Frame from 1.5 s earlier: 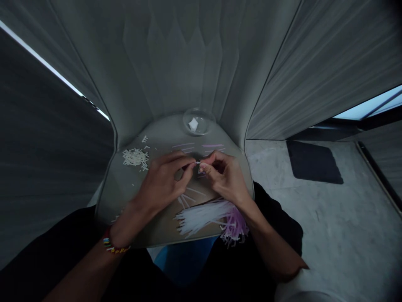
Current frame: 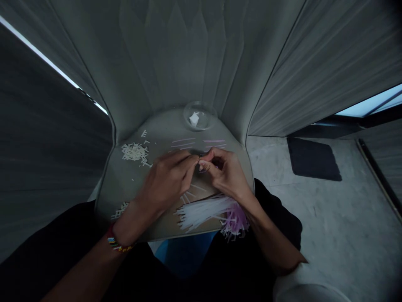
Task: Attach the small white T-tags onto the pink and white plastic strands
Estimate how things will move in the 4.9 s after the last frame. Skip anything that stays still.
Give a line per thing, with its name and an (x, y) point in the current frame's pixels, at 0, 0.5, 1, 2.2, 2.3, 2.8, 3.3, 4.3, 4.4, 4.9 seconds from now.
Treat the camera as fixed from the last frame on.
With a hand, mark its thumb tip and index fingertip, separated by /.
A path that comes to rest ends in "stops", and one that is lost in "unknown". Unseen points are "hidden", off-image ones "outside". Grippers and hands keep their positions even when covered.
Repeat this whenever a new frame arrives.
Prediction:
pink and white strand with T-joint: (200, 160) (198, 158) (200, 159) (200, 160) (198, 162) (214, 143) (228, 134) (237, 138) (237, 139) (242, 134)
left hand: (194, 164)/(200, 163) (194, 160)/(199, 161) (194, 164)/(199, 164) (196, 156)/(200, 155) (197, 155)/(200, 144) (163, 130)/(172, 127) (190, 139)/(190, 140) (183, 149)/(183, 149) (185, 150)/(184, 150) (187, 151)/(189, 153)
right hand: (197, 162)/(202, 167) (198, 160)/(203, 165) (198, 162)/(203, 167) (200, 161)/(196, 155) (199, 163)/(199, 157) (225, 140)/(223, 142) (241, 129)/(237, 131) (254, 125)/(249, 128) (254, 125)/(249, 128) (258, 122)/(254, 127)

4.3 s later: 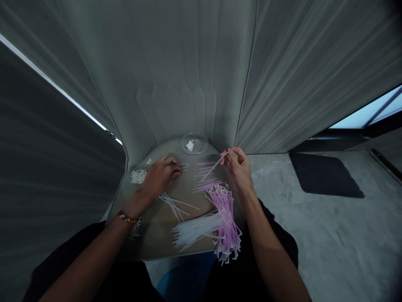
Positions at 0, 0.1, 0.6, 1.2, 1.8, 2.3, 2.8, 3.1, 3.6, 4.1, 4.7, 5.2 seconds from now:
pink and white strand with T-joint: (219, 161) (219, 162) (223, 158) (221, 161) (202, 149) (195, 142) (184, 153) (185, 172) (187, 179) stops
short pink plastic strand: (182, 169) (182, 169) (188, 167) (177, 166) (129, 164) (116, 167) (125, 173) (143, 176) (158, 178) (160, 180) stops
left hand: (181, 172)/(181, 172) (182, 173)/(182, 173) (184, 173)/(186, 174) (172, 168)/(176, 167) (158, 161)/(165, 160) (153, 161)/(161, 161) (163, 168)/(166, 166) (174, 174)/(176, 174) (180, 180)/(182, 180) (182, 181)/(184, 181) (182, 179)/(183, 180) (183, 182)/(183, 184)
right hand: (230, 150)/(229, 152) (230, 150)/(229, 152) (233, 148)/(233, 151) (225, 149)/(224, 150) (199, 139)/(195, 140) (193, 144)/(192, 145) (182, 152)/(183, 152) (181, 172)/(184, 171) (186, 179)/(188, 179) (184, 183)/(186, 182) (186, 179)/(189, 180) (184, 182)/(187, 182)

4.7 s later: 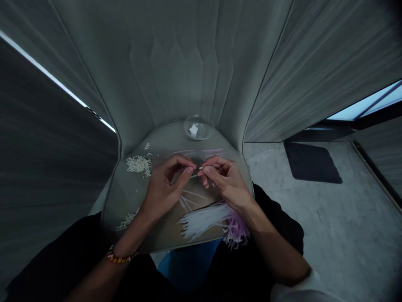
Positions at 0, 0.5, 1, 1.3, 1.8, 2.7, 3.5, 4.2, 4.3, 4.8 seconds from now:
right hand: (202, 167)/(203, 168) (200, 170)/(200, 171) stops

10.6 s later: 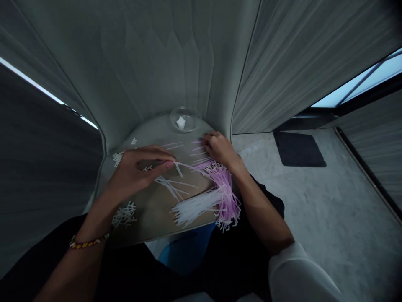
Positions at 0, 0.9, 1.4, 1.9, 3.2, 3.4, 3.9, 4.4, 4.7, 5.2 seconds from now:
pink and white strand with T-joint: (180, 165) (169, 166) (143, 150) (140, 144) (132, 141) (152, 146) (166, 155) (179, 161) (183, 162) (189, 159)
short pink plastic strand: (171, 162) (159, 160) (130, 144) (127, 140) (117, 138) (142, 145) (151, 149) (159, 152) (167, 153) (178, 147)
small white T-tag: hidden hidden hidden hidden hidden hidden hidden hidden (127, 145) (141, 145)
left hand: (175, 164)/(178, 161) (164, 163)/(166, 158) (134, 149)/(133, 142) (129, 144)/(129, 137) (122, 142)/(123, 136) (146, 148)/(150, 143) (165, 153)/(164, 142) outside (104, 128)/(106, 122) (132, 151)/(137, 151)
right hand: (207, 144)/(204, 145) (206, 156)/(203, 156) (203, 155)/(200, 156) (203, 157)/(201, 159) (178, 145)/(176, 145) (165, 123)/(164, 136) (167, 148)/(158, 153) (175, 156)/(172, 158) (178, 159)/(177, 160) (186, 154)/(185, 157)

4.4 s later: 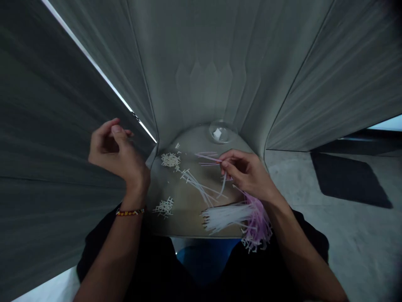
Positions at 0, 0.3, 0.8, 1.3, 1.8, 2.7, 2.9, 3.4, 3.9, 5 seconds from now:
pink and white strand with T-joint: (224, 168) (225, 169) (230, 167) (233, 164) (235, 165) (233, 170) (228, 170) (231, 168) (233, 167) (229, 172)
short pink plastic strand: (208, 158) (213, 159) (221, 155) (224, 153) (226, 153) (220, 165) (222, 168) (221, 165) (223, 163) (227, 168)
small white T-tag: hidden (178, 147) (189, 148) (200, 150) (204, 152) (208, 155) (210, 155) (218, 129) (221, 128) (217, 164)
left hand: (115, 131)/(119, 117) (166, 132)/(168, 128) (176, 152)/(180, 153) (200, 150)/(200, 149) (204, 153)/(202, 148) (208, 158)/(206, 152) (210, 157)/(208, 153) (219, 127)/(217, 129) (218, 128)/(220, 133) (218, 166)/(215, 163)
right hand: (221, 163)/(217, 164) (222, 166)/(220, 166) (229, 162)/(225, 165) (232, 161)/(226, 161) (233, 162)/(225, 156) (229, 164)/(224, 166) (228, 165)/(225, 166) (229, 165)/(223, 164) (231, 163)/(226, 163) (226, 169)/(224, 169)

